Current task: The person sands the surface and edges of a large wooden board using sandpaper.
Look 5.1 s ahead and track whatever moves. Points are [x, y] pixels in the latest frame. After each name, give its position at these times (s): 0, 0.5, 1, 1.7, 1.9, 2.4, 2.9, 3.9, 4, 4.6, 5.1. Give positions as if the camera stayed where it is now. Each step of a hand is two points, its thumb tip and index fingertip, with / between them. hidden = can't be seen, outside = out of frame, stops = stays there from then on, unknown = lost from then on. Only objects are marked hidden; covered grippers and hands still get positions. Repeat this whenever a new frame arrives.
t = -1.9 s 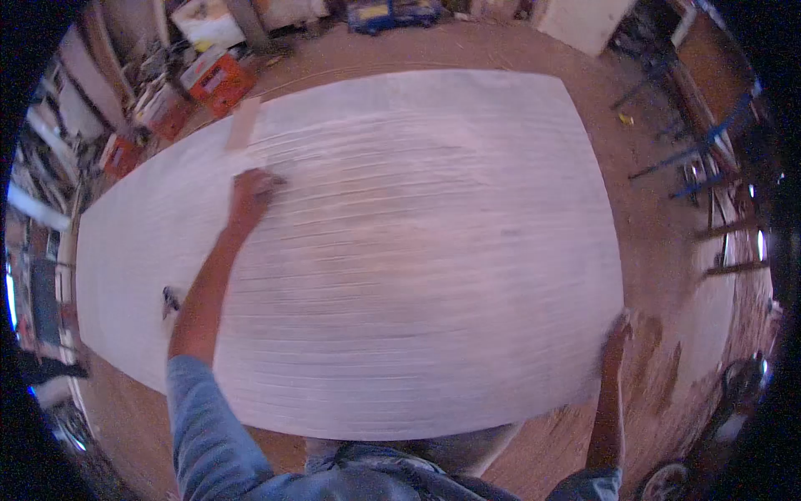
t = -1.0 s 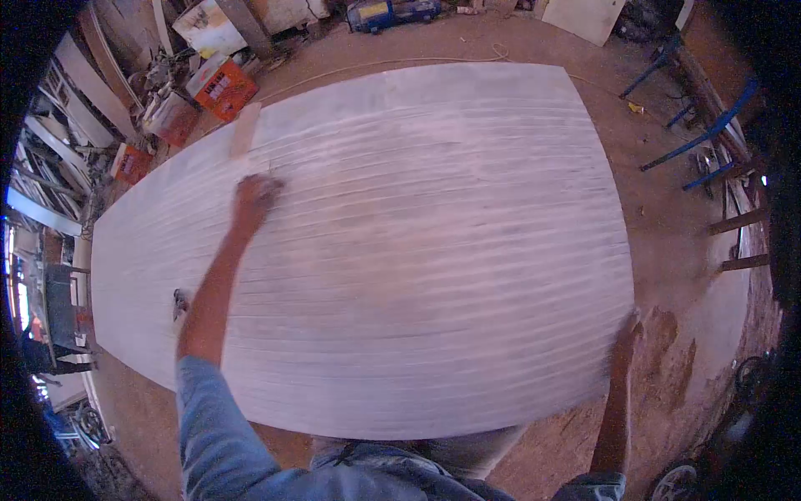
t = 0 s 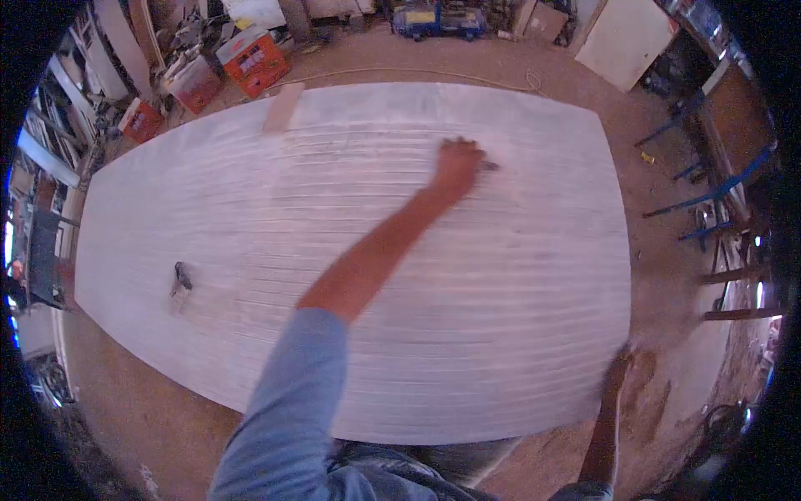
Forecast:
small folded gray sandpaper: [487, 165] [280, 164] [403, 158] [332, 159] [477, 158] [376, 159] [523, 158] [329, 149] [270, 155] [324, 150] [462, 140]
left hand: [460, 167]/[471, 161] [280, 169]/[286, 163] [397, 163]/[409, 158] [333, 167]/[342, 162] [469, 164]/[483, 159] [376, 165]/[389, 158] [499, 160]/[511, 157] [331, 156]/[338, 151] [284, 159]/[286, 153] [327, 156]/[329, 151] [442, 145]/[452, 140]
right hand: [627, 358]/[639, 354] [625, 358]/[638, 353] [622, 359]/[636, 351] [616, 360]/[622, 346] [614, 363]/[620, 348] [606, 367]/[614, 351] [622, 354]/[630, 348] [614, 366]/[619, 352] [621, 366]/[624, 352] [624, 360]/[635, 350] [625, 360]/[636, 352]

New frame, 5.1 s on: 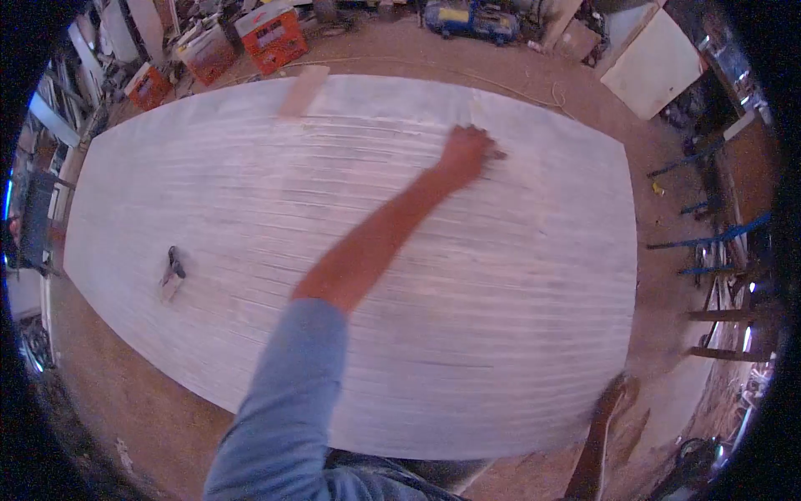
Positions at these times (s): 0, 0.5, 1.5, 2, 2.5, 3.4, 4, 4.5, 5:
small folded gray sandpaper: [494, 154] [297, 132] [558, 175] [343, 137] [553, 165] [476, 140] [559, 161] [456, 125] [619, 177]
left hand: [473, 156]/[484, 152] [298, 134]/[303, 130] [558, 177]/[569, 175] [353, 141]/[362, 136] [532, 161]/[547, 160] [469, 140]/[486, 139] [542, 152]/[547, 153] [465, 127]/[467, 125] [618, 176]/[620, 171]
right hand: [614, 388]/[625, 381] [618, 386]/[629, 379] [593, 396]/[603, 382] [595, 394]/[605, 381] [610, 386]/[624, 377] [606, 382]/[618, 376] [622, 374]/[630, 374] [620, 378]/[618, 382] [622, 376]/[614, 387]

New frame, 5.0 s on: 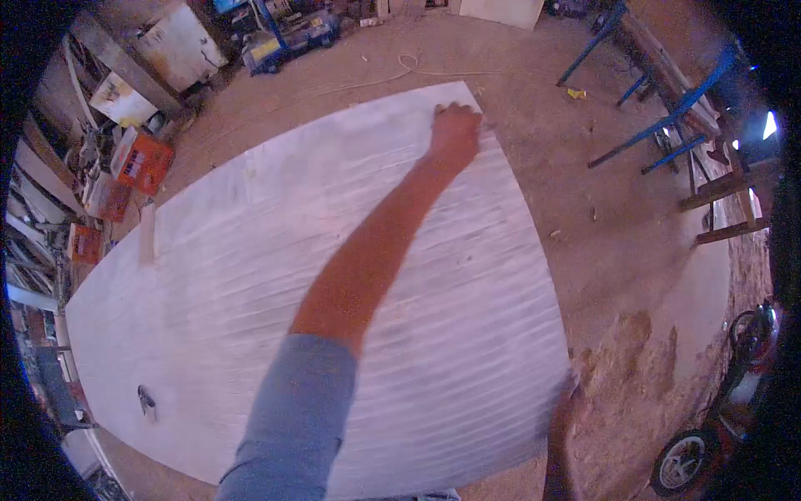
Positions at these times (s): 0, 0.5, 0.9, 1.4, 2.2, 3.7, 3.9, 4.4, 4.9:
small folded gray sandpaper: [483, 125] [478, 125] [482, 128] [193, 232] [133, 273] [130, 396] stops
dark folded sandpaper: [574, 380] [576, 374] hidden hidden hidden [209, 434] [128, 340] [126, 284] [136, 278]
left hand: [468, 132]/[471, 123] [477, 130]/[477, 124] [454, 140]/[458, 129] [182, 244]/[184, 238] [128, 280]/[129, 274] [140, 422]/[132, 420] [138, 415]/[131, 413] [131, 413]/[125, 410] [130, 412]/[124, 411]
right hand: [577, 374]/[578, 379] [580, 371]/[570, 372] [576, 371]/[570, 369] [574, 367]/[584, 357] [535, 371]/[556, 355] [210, 438]/[208, 430] [130, 343]/[130, 338] [127, 285]/[123, 280] [134, 281]/[131, 273]

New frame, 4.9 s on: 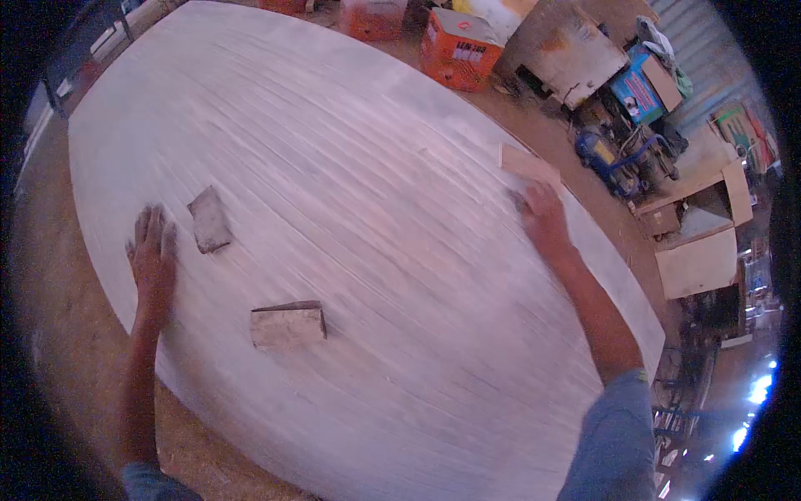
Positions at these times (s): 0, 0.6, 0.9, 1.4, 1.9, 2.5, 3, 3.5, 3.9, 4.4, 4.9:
dark folded sandpaper: [518, 200] [453, 146] [430, 127] [534, 209] [324, 64] [659, 404] [590, 500] outside stops
left hand: [169, 231]/[155, 209] [169, 232]/[156, 209] [169, 230]/[157, 207] [171, 232]/[159, 209] [171, 230]/[162, 205] [254, 246]/[246, 211] [595, 499]/[592, 490] outside stops
right hand: [509, 195]/[512, 184] [450, 143]/[449, 135] [427, 129]/[433, 121] [522, 201]/[522, 195] [333, 71]/[333, 69] [653, 408]/[658, 404] outside outside outside stops

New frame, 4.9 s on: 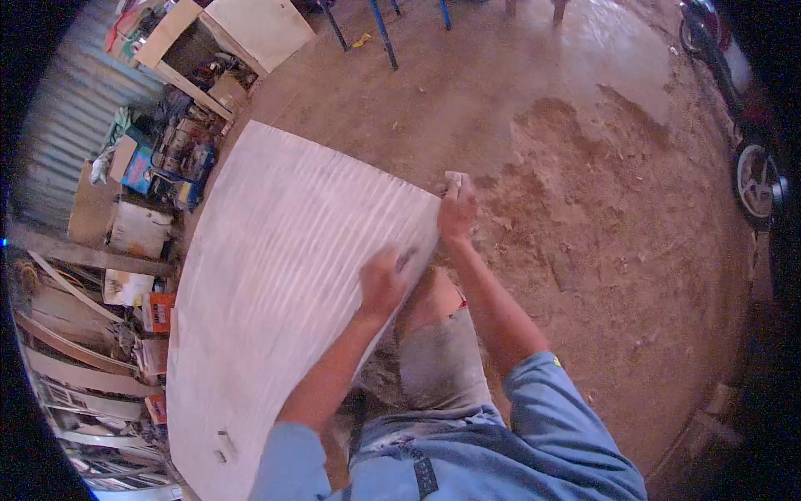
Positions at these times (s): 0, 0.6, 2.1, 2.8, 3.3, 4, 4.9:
dark folded sandpaper: [404, 258] [385, 225] [411, 209] [397, 227] [306, 393] [312, 392] [358, 307]
left hand: [415, 252]/[409, 249] [396, 234]/[391, 224] [407, 230]/[404, 213] [393, 246]/[389, 228] [315, 388]/[311, 379] [323, 394]/[315, 381] [363, 314]/[358, 301]
right hand: [454, 177]/[452, 177] [453, 176]/[449, 176] [449, 175]/[443, 179] [443, 175]/[442, 180] [444, 178]/[438, 181] [439, 179]/[436, 182] [437, 180]/[437, 186]

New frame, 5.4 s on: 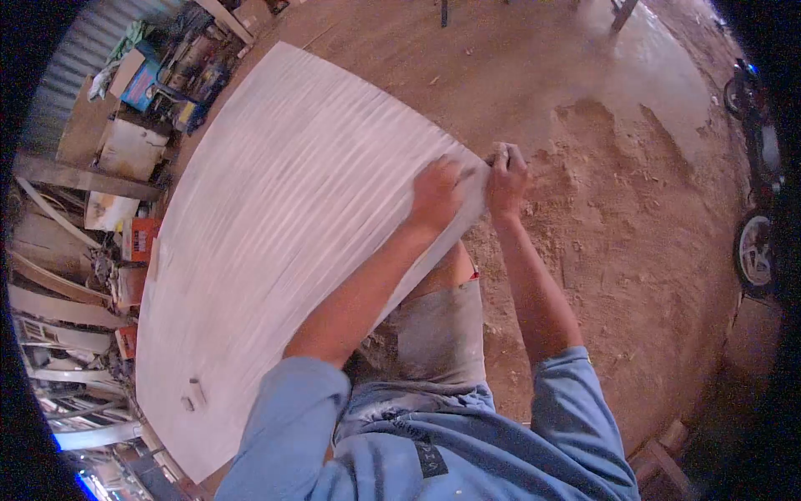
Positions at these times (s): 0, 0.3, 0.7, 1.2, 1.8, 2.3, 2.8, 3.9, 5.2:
dark folded sandpaper: [464, 175] [364, 247] [464, 145] [439, 176] [433, 180] [355, 255] [377, 246] [434, 168] [444, 134]
left hand: [461, 186]/[458, 172] [378, 249]/[374, 233] [461, 163]/[460, 145] [436, 190]/[437, 176] [431, 191]/[434, 174] [367, 251]/[364, 236] [376, 244]/[381, 228] [421, 181]/[431, 166] [440, 143]/[435, 135]

